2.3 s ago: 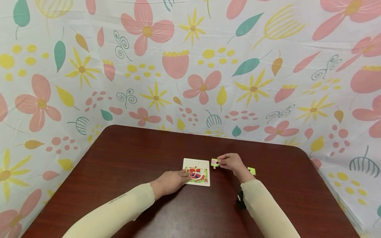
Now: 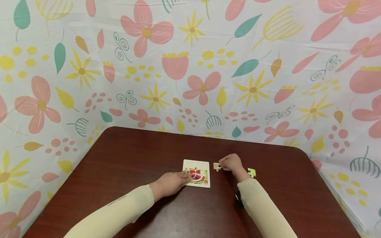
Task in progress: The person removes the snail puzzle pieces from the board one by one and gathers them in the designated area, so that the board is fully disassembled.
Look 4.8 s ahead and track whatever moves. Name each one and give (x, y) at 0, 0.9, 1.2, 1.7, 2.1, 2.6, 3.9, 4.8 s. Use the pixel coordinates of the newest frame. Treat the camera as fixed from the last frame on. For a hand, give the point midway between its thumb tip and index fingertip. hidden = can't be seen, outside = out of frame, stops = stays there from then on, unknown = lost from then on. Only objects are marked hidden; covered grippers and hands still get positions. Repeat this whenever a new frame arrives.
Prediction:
right hand: (226, 164) (226, 164) (226, 163) (219, 163) (214, 164) (211, 166) stops

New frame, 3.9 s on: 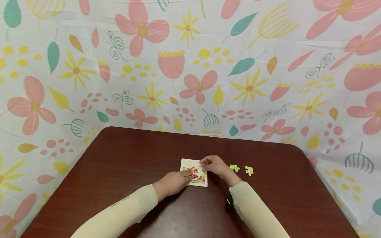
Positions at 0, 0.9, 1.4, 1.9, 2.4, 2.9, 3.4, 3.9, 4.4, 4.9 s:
white and green puzzle piece with red tab: (202, 172) (202, 172) (201, 172) (202, 171) (202, 172) (205, 174) (216, 178) (223, 181) (233, 184) (243, 187)
right hand: (208, 167) (209, 167) (209, 168) (209, 167) (209, 167) (214, 169) (225, 175) (233, 177) (241, 180) (252, 181)

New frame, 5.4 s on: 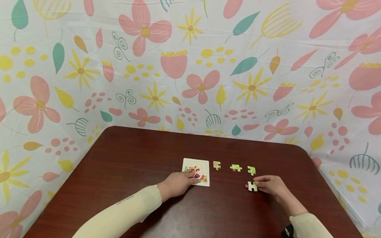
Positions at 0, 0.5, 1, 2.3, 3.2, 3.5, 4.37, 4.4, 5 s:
right hand: (261, 181) (262, 180) (262, 179) (258, 169) (220, 161) (211, 163) (205, 166) stops

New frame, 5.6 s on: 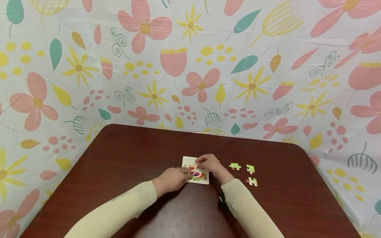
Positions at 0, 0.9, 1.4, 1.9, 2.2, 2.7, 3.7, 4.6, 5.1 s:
purple, red and yellow center puzzle piece: (196, 169) (196, 169) (197, 169) (197, 169) (198, 169) (204, 170) (226, 173) (235, 174) (237, 176)
right hand: (202, 164) (203, 165) (203, 164) (203, 163) (203, 163) (212, 167) (234, 169) (244, 171) (244, 171)

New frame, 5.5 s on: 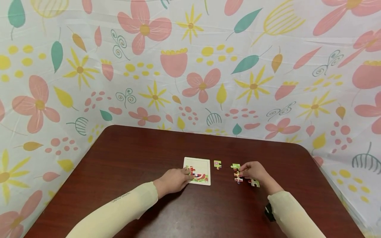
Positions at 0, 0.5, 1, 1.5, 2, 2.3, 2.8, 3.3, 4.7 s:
right hand: (246, 173) (246, 174) (246, 174) (246, 172) (240, 165) (230, 162) (213, 162) (203, 165) (199, 167)

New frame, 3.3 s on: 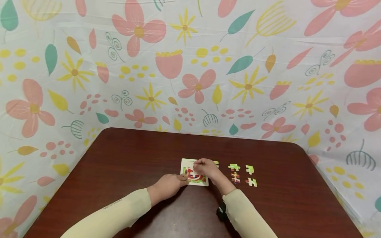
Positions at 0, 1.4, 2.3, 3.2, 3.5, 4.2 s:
red and green edge puzzle piece: (188, 171) (188, 170) (188, 170) (188, 169) (189, 169) (199, 168)
right hand: (200, 166) (196, 167) (196, 168) (196, 167) (198, 166) (207, 166)

